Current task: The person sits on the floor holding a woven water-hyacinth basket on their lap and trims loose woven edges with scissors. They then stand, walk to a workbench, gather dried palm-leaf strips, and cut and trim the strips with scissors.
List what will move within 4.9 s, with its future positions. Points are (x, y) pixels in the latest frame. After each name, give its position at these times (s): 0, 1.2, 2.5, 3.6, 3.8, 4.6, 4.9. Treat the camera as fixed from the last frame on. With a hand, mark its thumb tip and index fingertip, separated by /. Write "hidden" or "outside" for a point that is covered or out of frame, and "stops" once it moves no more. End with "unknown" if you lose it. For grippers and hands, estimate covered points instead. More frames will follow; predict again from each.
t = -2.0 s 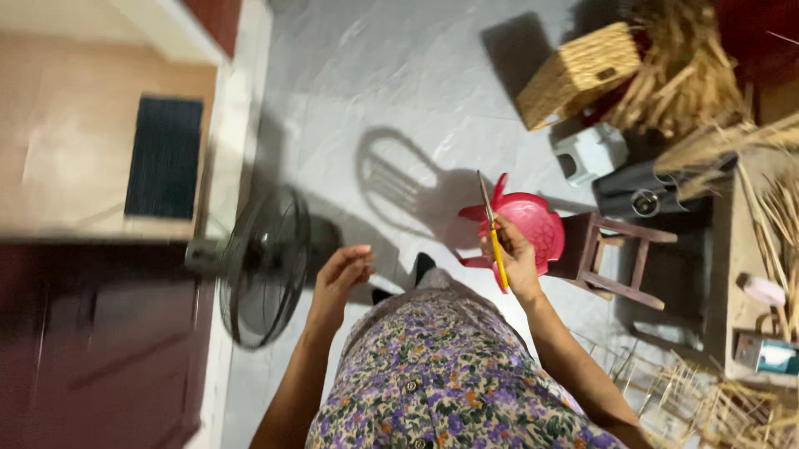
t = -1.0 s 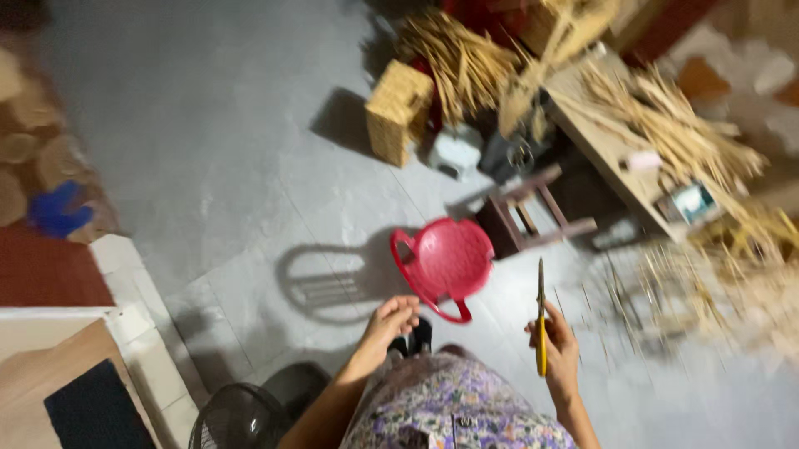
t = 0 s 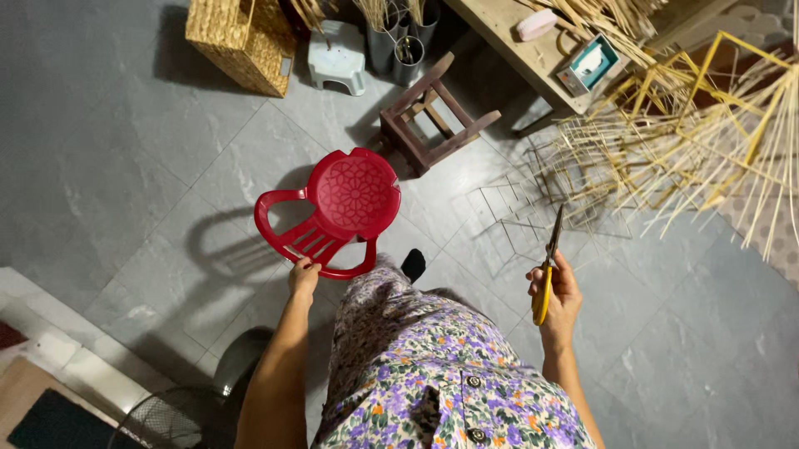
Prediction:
yellow-handled scissors: (547, 271) (567, 105) (511, 109) (444, 156) (422, 150) (409, 160) (410, 158)
red plastic chair: (340, 210) (315, 211) (305, 281) stops
left hand: (325, 254)/(320, 252) (314, 177)/(305, 173) (391, 92)/(393, 88) (371, 115)/(368, 111) (367, 110)/(366, 107) (358, 103)/(360, 101) (358, 102)/(361, 98)
right hand: (538, 272)/(552, 249) (558, 109)/(563, 86) (504, 107)/(509, 96) (433, 155)/(452, 145) (412, 153)/(427, 135) (399, 163)/(409, 145) (401, 161)/(411, 145)

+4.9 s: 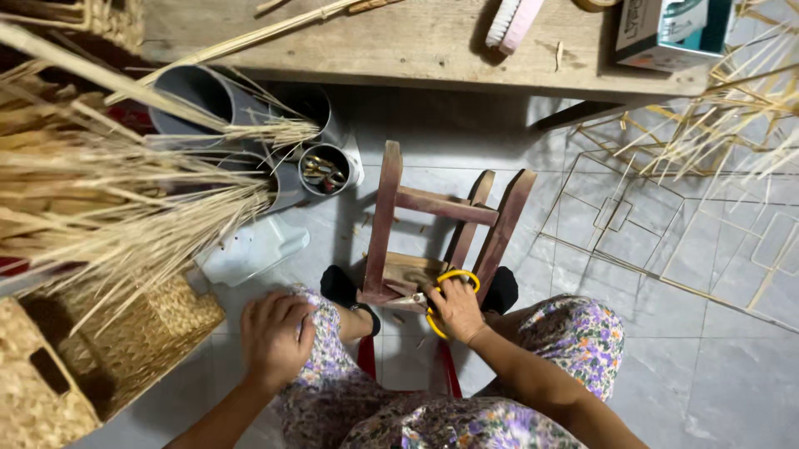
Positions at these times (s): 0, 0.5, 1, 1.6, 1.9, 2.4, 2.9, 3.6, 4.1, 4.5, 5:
yellow-handled scissors: (434, 301) (452, 253) (511, 200) (568, 211) (580, 242) (554, 236) (492, 227) (480, 172) (618, 92) (646, 22) (645, 185)
red plastic chair: (406, 374) (406, 374) (406, 374) (406, 374) (406, 374) (406, 374) (405, 360) (417, 313) (423, 311) stops
dark red wooden stool: (439, 234) (433, 230) (427, 209) (459, 206) stops
teal and white cardboard box: (674, 31) (674, 31) (674, 31) (674, 31) (674, 31) (674, 31) (674, 31) (674, 31) (674, 31) outside (559, 178)
left hand: (310, 320)/(310, 309) (303, 313)/(302, 306) (301, 310)/(299, 303) (308, 298)/(305, 294) (315, 301)/(310, 290) (406, 346)/(401, 342) (414, 376)/(411, 373) (452, 335)/(454, 322) (339, 240)/(346, 230) (349, 230)/(355, 221) (349, 233)/(354, 223)
right hand: (426, 311)/(422, 282) (441, 259)/(445, 228) (481, 192)/(494, 170) (558, 182)/(595, 167) (563, 221)/(582, 201) (534, 223)/(540, 204) (475, 232)/(479, 212) (460, 176)/(469, 145) (601, 93)/(647, 60) (639, 22)/outside (625, 181)/(639, 162)

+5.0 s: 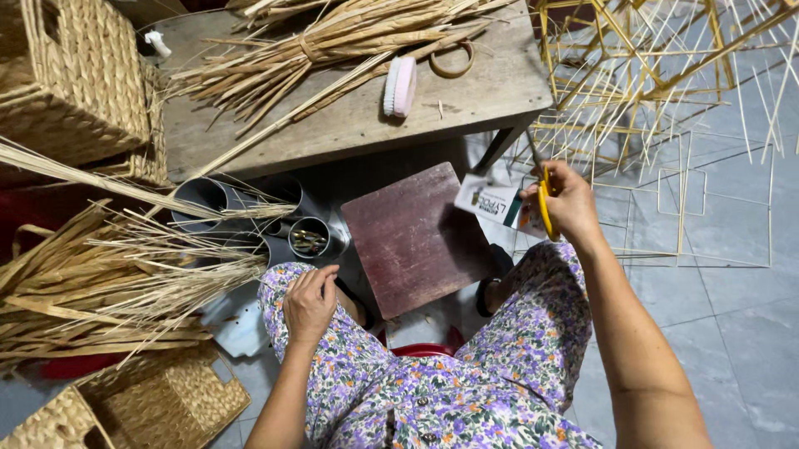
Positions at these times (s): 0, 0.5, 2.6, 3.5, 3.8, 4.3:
yellow-handled scissors: (543, 185) (502, 172) (480, 167) (477, 162) (482, 161) (483, 159)
teal and white cardboard box: (499, 203) (495, 185) stops
tied bundle of dried strips: (318, 47) (318, 47) outside stops
bunch of long pale reeds: (350, 80) (350, 80) (350, 80) (332, 25) (355, 44) (367, 65)
left hand: (331, 276)/(334, 268) (332, 272)/(333, 263) outside (328, 36)/(330, 28) (352, 61)/(344, 32) (368, 93)/(362, 93)
right hand: (527, 186)/(533, 170) (491, 178)/(500, 157) (465, 173)/(476, 153) stops

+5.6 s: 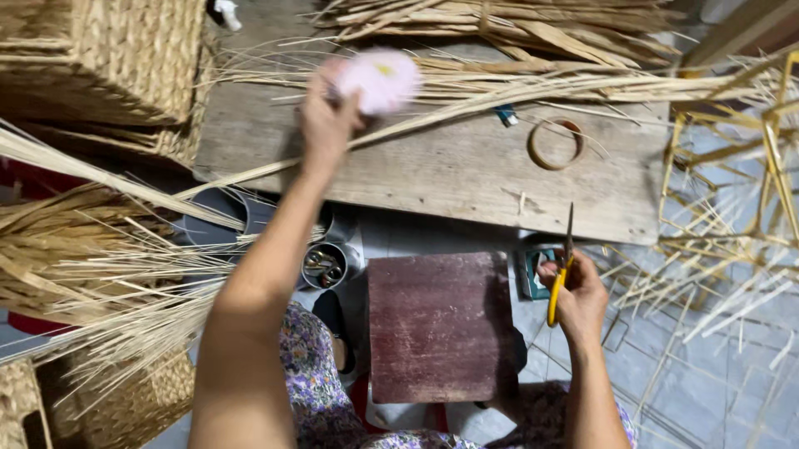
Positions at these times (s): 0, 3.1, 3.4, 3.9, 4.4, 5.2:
yellow-handled scissors: (563, 266) (537, 251) (526, 235) (521, 280) (510, 298) (500, 303)
pink scrub brush: (377, 81) outside stops
left hand: (364, 95)/(344, 64) outside outside unknown
right hand: (542, 270)/(560, 251) (523, 252)/(538, 233) (514, 245)/(530, 226) (507, 259)/(526, 239) (498, 271)/(516, 250) (496, 276)/(512, 255)

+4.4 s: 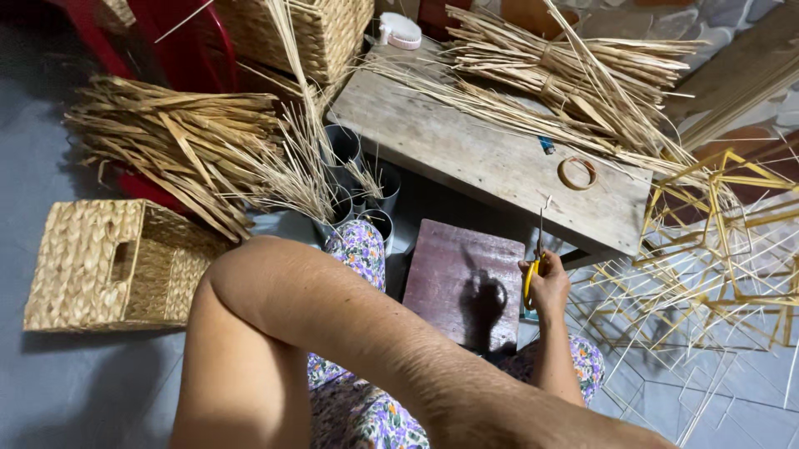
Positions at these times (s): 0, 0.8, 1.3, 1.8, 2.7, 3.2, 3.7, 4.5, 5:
yellow-handled scissors: (537, 259) (528, 264) (483, 290) (465, 289) (458, 288) stops
woven water-hyacinth basket: (119, 266) (119, 266) (119, 266) (119, 266) (112, 266) (100, 253) (110, 260) (39, 300) outside
left hand: outside (430, 278)/(443, 273) (221, 245)/(229, 241) (201, 235)/(205, 231) (178, 184)/(163, 185) (124, 258)/(114, 249) (131, 279)/(138, 270) (51, 310)/(47, 298) outside
right hand: (520, 260)/(535, 250) (516, 266)/(531, 255) (489, 298)/(500, 280) (471, 304)/(488, 281) (429, 195)/(430, 182) (319, 140)/(316, 134) (416, 205)/(417, 193) (456, 262)/(452, 256) (436, 273)/(431, 266)

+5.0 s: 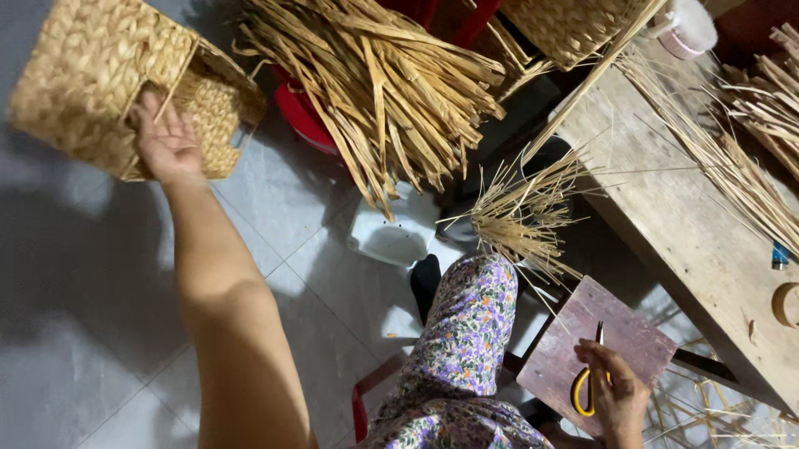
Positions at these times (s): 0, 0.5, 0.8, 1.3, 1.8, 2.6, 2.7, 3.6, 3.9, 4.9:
woven water-hyacinth basket: (135, 90) (205, 92) stops
small pale blue plastic stool: (393, 227) (393, 227) (403, 234) (407, 197) hidden hidden hidden hidden hidden hidden
red plastic chair: (306, 116) (306, 116) (306, 116) (306, 116) (306, 116) (306, 116) (306, 116) (306, 116) (310, 129) (304, 171)
left hand: (121, 89)/(119, 68) (315, 183)/(315, 189) (382, 215)/(372, 217) (396, 197)/(381, 191) (390, 189)/(380, 186) (263, 116)/(263, 116) (273, 99)/(262, 97) (323, 62)/(327, 50) (311, 88)/(293, 80) (295, 151)/(299, 142)
right hand: (593, 357)/(589, 344) (578, 372)/(573, 361) (576, 382)/(569, 371) (558, 377)/(553, 366) (555, 378)/(550, 366) (546, 388)/(543, 375) (548, 383)/(544, 371) (563, 344)/(559, 328) (574, 334)/(568, 323) (578, 417)/(573, 402)

